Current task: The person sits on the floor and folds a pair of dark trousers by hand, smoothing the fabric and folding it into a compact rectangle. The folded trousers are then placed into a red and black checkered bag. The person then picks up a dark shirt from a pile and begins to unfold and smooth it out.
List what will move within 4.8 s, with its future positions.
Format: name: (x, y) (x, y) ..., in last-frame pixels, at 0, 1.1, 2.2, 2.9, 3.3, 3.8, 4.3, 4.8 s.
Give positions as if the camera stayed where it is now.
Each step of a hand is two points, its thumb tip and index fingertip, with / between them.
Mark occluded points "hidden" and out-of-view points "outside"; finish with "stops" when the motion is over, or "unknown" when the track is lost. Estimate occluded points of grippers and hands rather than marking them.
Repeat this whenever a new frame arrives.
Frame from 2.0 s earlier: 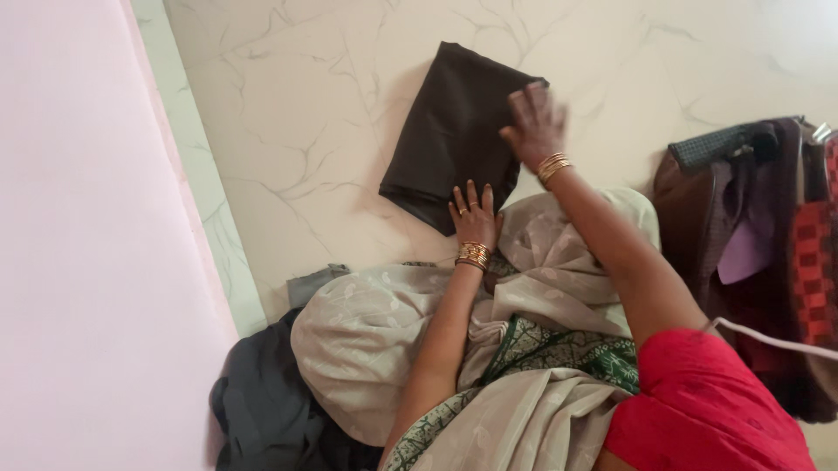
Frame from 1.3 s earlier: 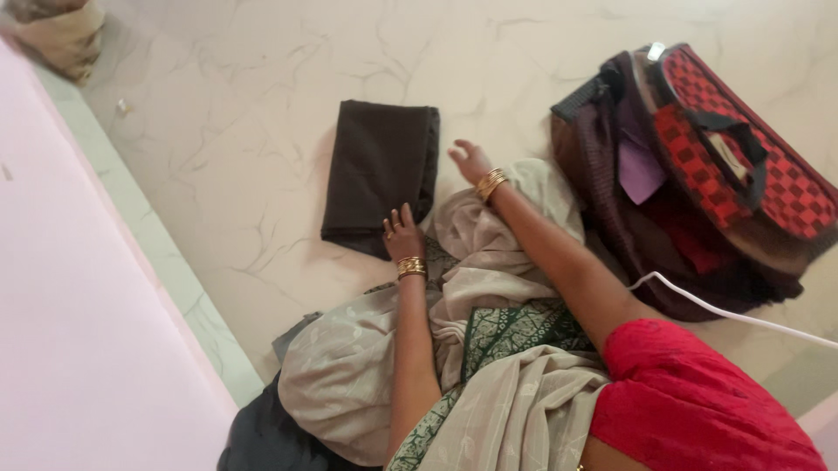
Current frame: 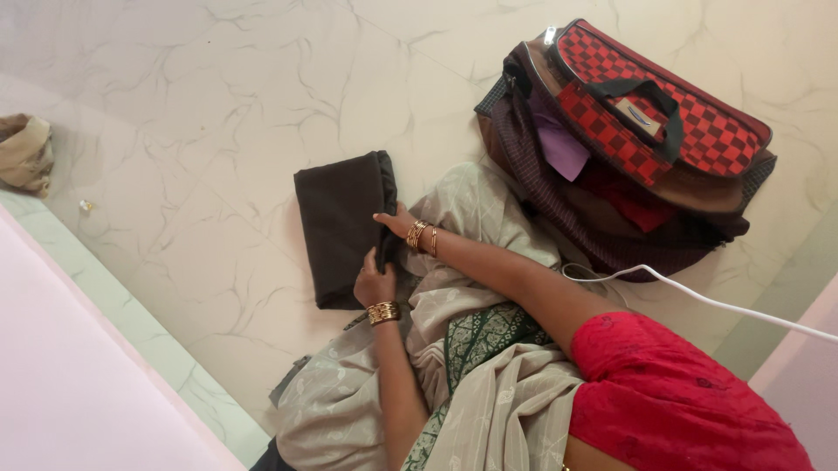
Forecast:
folded dark trousers: (344, 228) (325, 176) (329, 214) (327, 220) (329, 225) (335, 213) (338, 212) (349, 213)
left hand: (387, 263)/(373, 248) (305, 291)/(309, 284) (306, 258)/(277, 255) (302, 246)/(272, 236) (306, 248)/(273, 247) (315, 262)/(286, 262) (323, 269)/(285, 286) (337, 266)/(341, 274)
right hand: (371, 215)/(397, 198) (328, 177)/(322, 164) (384, 216)/(366, 210) (309, 223)/(295, 202) (354, 170)/(355, 144) (346, 207)/(348, 180) (369, 214)/(366, 192) (371, 243)/(379, 258)

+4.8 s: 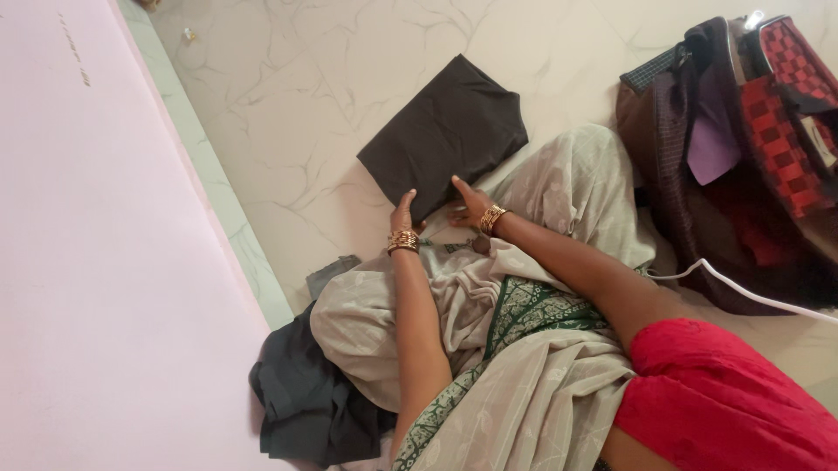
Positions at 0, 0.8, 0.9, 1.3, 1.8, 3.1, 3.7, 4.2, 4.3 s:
folded dark trousers: (443, 139) (397, 113) (379, 169) (431, 205) (471, 162) (675, 163) (642, 173) (710, 148) (725, 142)
left hand: (414, 189)/(411, 198) (391, 189)/(423, 175) (391, 192)/(429, 171) (405, 204)/(447, 184) (436, 184)/(479, 167) (586, 195)/(559, 151) (579, 172)/(575, 145) (645, 150)/(637, 120) (675, 151)/(668, 119)
right hand: (456, 177)/(453, 195) (428, 125)/(414, 107) (437, 157)/(411, 156) (512, 181)/(483, 145) (566, 150)/(532, 154) (632, 236)/(616, 207) (752, 439)/(696, 411) (791, 203)/(765, 209) (774, 199)/(742, 193)

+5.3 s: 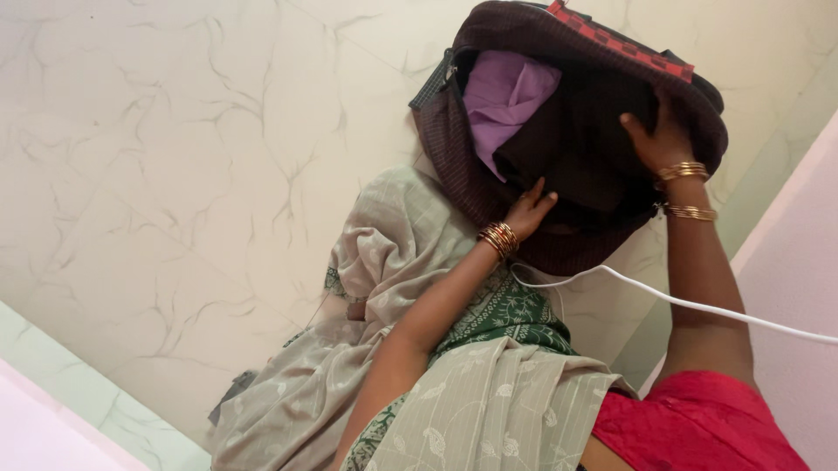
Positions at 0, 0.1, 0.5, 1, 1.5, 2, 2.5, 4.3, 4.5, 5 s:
folded dark trousers: (583, 144) (580, 145) (581, 151) (574, 178) (580, 165) (577, 173) stops
red and black checkered bag: (574, 135) (573, 136) (570, 135) (574, 142) (560, 148) (568, 145) (565, 145) (543, 154) stops
left hand: (552, 195)/(541, 179) (556, 201)/(545, 180) (572, 225)/(556, 190) (540, 252)/(549, 200) (546, 242)/(542, 235) (531, 241)/(514, 233) (531, 242)/(522, 231) (423, 244)/(425, 237) (372, 270)/(375, 259) (191, 451)/(187, 448)
right hand: (629, 117)/(661, 91) (620, 116)/(656, 97) (615, 93)/(629, 78) (573, 129)/(596, 98) (530, 188)/(533, 152) (497, 148)/(493, 110) (498, 145)/(505, 114) unknown

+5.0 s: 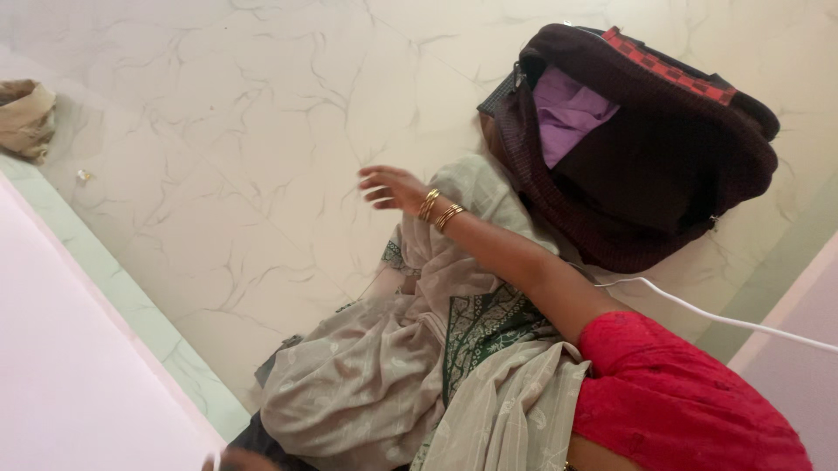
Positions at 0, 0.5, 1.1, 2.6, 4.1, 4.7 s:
dark grey shirt: (268, 445) (226, 461) (314, 355) (357, 286) (349, 234) (303, 229)
left hand: (238, 397)/(233, 394) (164, 422)/(161, 425) (439, 183)/(434, 190) (337, 339)/(316, 338) (391, 271)/(352, 259) (330, 287)/(282, 285)
right hand: (373, 177)/(361, 178) (392, 188)/(385, 187) (365, 293)/(357, 279) (431, 140)/(414, 145) (353, 193)/(324, 175) (400, 98)/(370, 66)

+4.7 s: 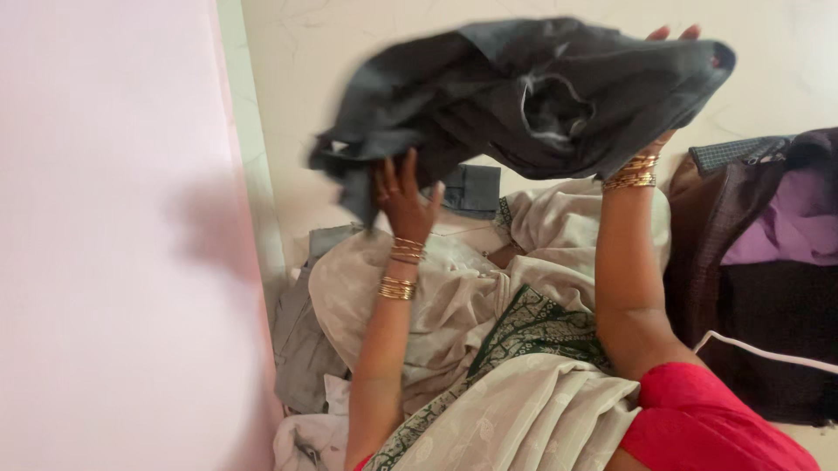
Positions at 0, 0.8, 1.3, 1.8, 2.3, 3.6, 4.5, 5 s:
dark grey shirt: (511, 105) (507, 139) (502, 149) (365, 199) (336, 263) (443, 138) (471, 139) (464, 145)
left hand: (440, 177)/(407, 146) (478, 178)/(480, 167) (461, 208)/(484, 198) (359, 145)/(389, 122) (397, 126)/(383, 108) (412, 179)/(385, 172) (388, 165)/(381, 169) (356, 157)/(354, 162)
right hand: (704, 40)/outside (573, 108)/(559, 97) (505, 254)/(463, 239) (469, 184)/(500, 137) (419, 245)/(417, 217) (478, 162)/(487, 138) (562, 127)/(576, 110) (564, 135)/(580, 124)

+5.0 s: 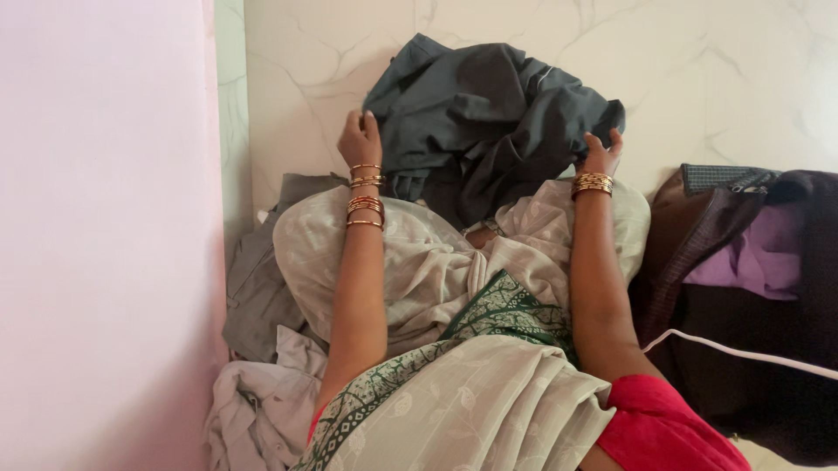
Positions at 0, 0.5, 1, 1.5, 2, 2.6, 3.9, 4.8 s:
dark grey shirt: (487, 124) (494, 126) (494, 133) (498, 132) (499, 99) (500, 93) (490, 101) (489, 113)
left hand: (374, 113)/(370, 118) (495, 187)/(484, 186) (467, 193)/(450, 189) (472, 89)/(445, 83) (426, 19)/(414, 14) (450, 113)/(416, 80) (439, 112)/(439, 109) (438, 134)/(431, 135)
right hand: (587, 136)/(604, 128) (525, 157)/(515, 148) (592, 119)/(598, 111) (572, 114)/(573, 105) (602, 115)/(606, 95) (572, 109)/(570, 107) (577, 99)/(564, 105) (530, 132)/(537, 131)

